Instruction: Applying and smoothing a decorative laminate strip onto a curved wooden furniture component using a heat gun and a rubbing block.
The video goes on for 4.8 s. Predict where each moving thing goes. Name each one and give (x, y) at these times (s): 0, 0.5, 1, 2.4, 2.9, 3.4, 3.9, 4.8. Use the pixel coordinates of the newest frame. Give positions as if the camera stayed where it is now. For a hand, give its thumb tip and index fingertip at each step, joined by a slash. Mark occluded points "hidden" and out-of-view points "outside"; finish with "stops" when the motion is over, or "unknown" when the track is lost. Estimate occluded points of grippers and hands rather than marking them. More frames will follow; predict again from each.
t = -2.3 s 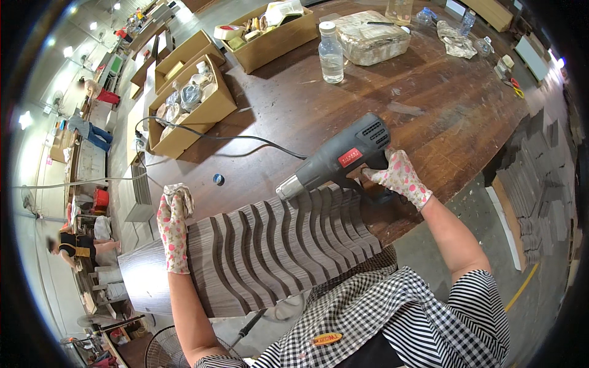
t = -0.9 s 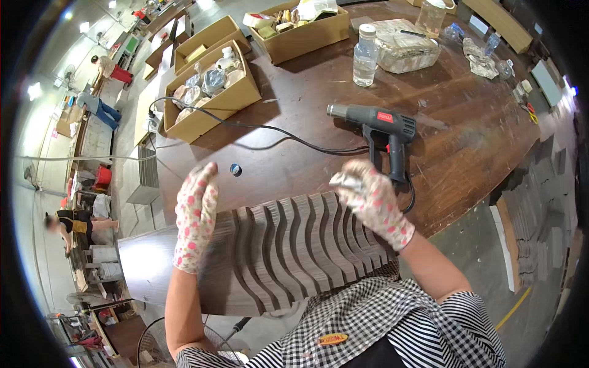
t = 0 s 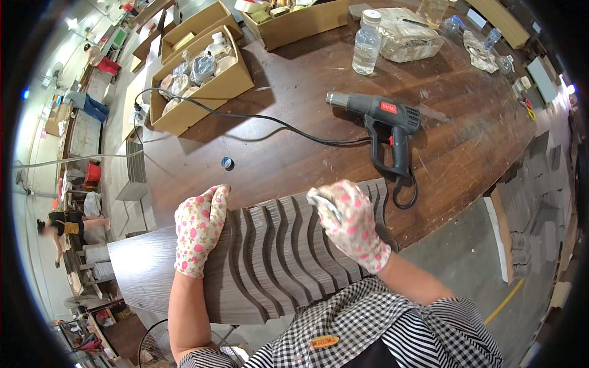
crumpled white rag: (322, 201) (321, 203) (310, 209) (302, 226) (289, 241) (285, 219) (287, 259) (386, 208)
left hand: (219, 190)/(223, 191) (218, 191)/(221, 192) (216, 190)/(220, 191) (208, 188)/(215, 185) (206, 185)/(210, 184) (207, 182)/(212, 181) (207, 183)/(211, 181) (225, 179)/(228, 181)
right hand: (320, 204)/(319, 195) (319, 208)/(317, 199) (318, 216)/(311, 205) (306, 235)/(308, 223) (293, 252)/(293, 241) (294, 228)/(290, 212) (292, 267)/(287, 256) (395, 206)/(391, 194)

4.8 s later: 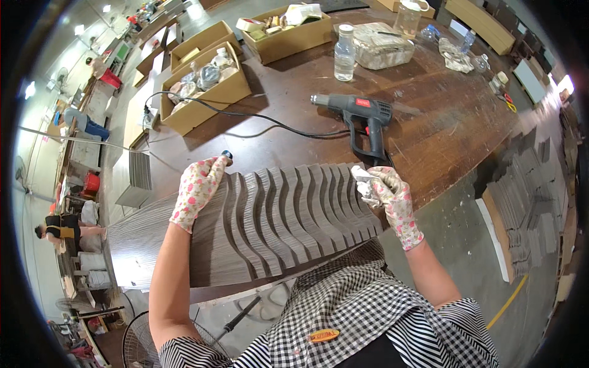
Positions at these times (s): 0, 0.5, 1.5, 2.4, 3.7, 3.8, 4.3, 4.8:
crumpled white rag: (365, 185) (323, 171) (267, 148) (229, 172) (254, 265) (274, 288) (227, 241) (272, 283)
left hand: (223, 159)/(225, 165) (223, 160)/(221, 167) (214, 159)/(213, 178) (220, 160)/(218, 154) (216, 151)/(216, 146) (216, 150)/(217, 146) (214, 151)/(216, 150) (217, 151)/(217, 151)
right hand: (373, 182)/(368, 172) (321, 179)/(321, 175) (268, 152)/(268, 142) (235, 184)/(230, 175) (268, 276)/(258, 275) (293, 294)/(289, 293) (248, 251)/(232, 250) (288, 292)/(282, 297)

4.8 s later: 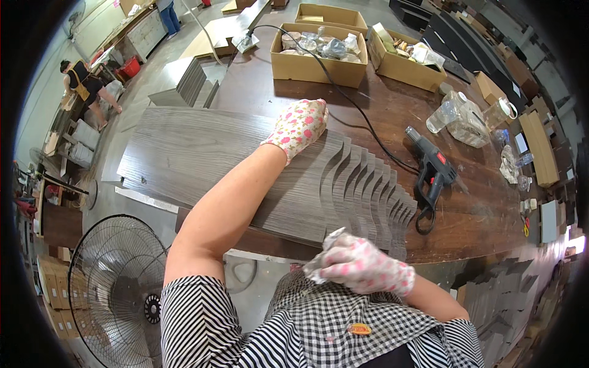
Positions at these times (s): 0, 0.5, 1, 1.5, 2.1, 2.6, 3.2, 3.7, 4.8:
crumpled white rag: (320, 261) (308, 151) (320, 161) (338, 153) (324, 177) (332, 165) (327, 245) (376, 197) (349, 138)
left hand: (324, 114)/(319, 114) (323, 101)/(314, 104) (323, 106)/(312, 103) (320, 118)/(316, 111) (321, 116)/(317, 111) (326, 115)/(321, 112) (326, 110)/(320, 109) (323, 139)/(314, 127) (326, 133)/(312, 134)
right hand: (331, 277)/(326, 279) (315, 157)/(319, 146) (324, 179)/(323, 170) (334, 172)/(334, 161) (323, 191)/(321, 181) (330, 184)/(330, 173) (334, 263)/(327, 259) (376, 202)/(377, 193) (342, 152)/(344, 140)

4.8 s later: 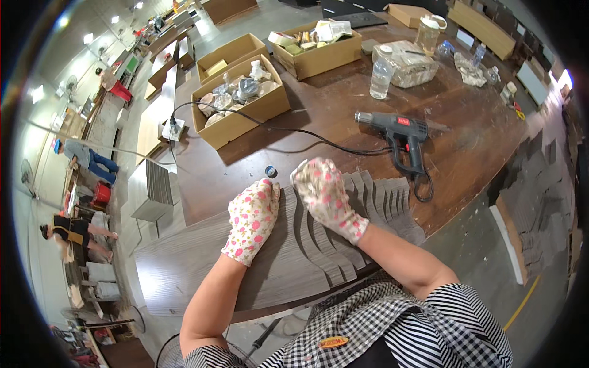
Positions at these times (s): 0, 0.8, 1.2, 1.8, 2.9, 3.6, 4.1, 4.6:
crumpled white rag: (300, 177) (319, 235) (372, 229) (301, 158) (295, 191) (366, 247) (338, 253) (319, 236)
left hand: (277, 188)/(268, 195) (277, 187)/(269, 191) (276, 185)/(269, 190) (277, 187)/(268, 194) (272, 181)/(262, 189) (274, 182)/(264, 191) (298, 178)/(285, 181) (298, 177)/(288, 180)
right hand: (302, 193)/(297, 181) (332, 255)/(330, 249) (366, 247)/(367, 240) (299, 158)/(303, 153) (302, 193)/(302, 177) (377, 260)/(368, 255) (343, 266)/(339, 259) (330, 254)/(327, 246)

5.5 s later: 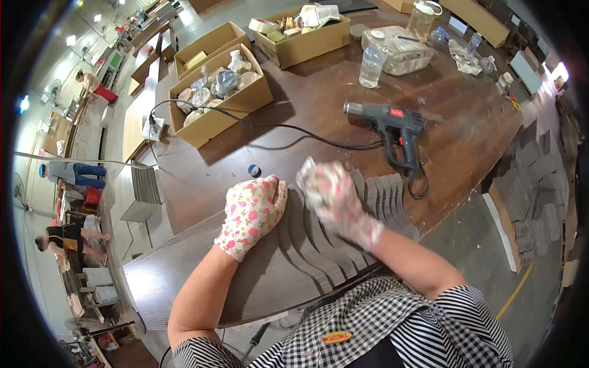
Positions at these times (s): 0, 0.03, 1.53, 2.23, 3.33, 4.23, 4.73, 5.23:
crumpled white rag: (307, 177) (310, 188) (284, 182) (342, 265) (338, 283) (332, 227) (327, 214) (327, 188)
left hand: (281, 186)/(271, 194) (279, 186)/(270, 195) (265, 180)/(258, 186) (271, 170)/(260, 181) (267, 170)/(257, 178) (281, 172)/(269, 182) (280, 181)/(270, 192) (281, 181)/(270, 195)
right hand: (311, 202)/(308, 189) (311, 211)/(308, 198) (290, 191)/(292, 177) (351, 282)/(345, 278) (349, 296)/(336, 289) (334, 236)/(332, 229) (330, 221)/(325, 212) (326, 193)/(324, 184)

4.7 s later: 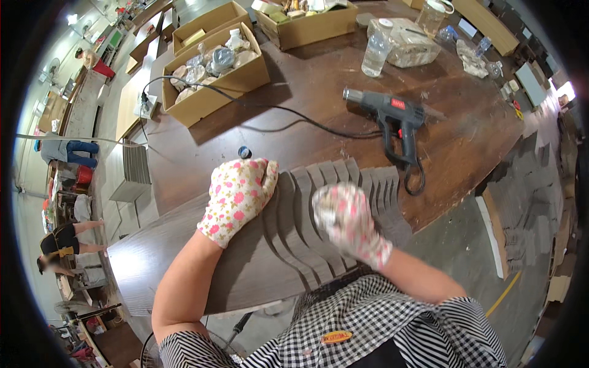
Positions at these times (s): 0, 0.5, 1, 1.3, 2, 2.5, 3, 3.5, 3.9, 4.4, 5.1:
crumpled white rag: (321, 204) (323, 176) (338, 249) (401, 197) (327, 185) (318, 162) (324, 207) (381, 252) (326, 216) (340, 245) (386, 239)
left hand: (273, 165)/(261, 177) (274, 165)/(262, 179) (268, 162)/(257, 174) (268, 156)/(256, 166) (292, 175)/(276, 183) (295, 172)/(278, 182) (295, 168)/(277, 174) (290, 163)/(273, 171) (291, 162)/(272, 169) (295, 164)/(275, 172) (293, 158)/(274, 166)
right hand: (324, 213)/(319, 202) (321, 182)/(320, 172) (347, 260)/(336, 253) (400, 214)/(399, 197) (324, 189)/(327, 184) (317, 162)/(319, 153) (326, 210)/(324, 206) (375, 264)/(374, 251) (326, 221)/(327, 218) (341, 249)/(337, 243) (385, 247)/(384, 235)

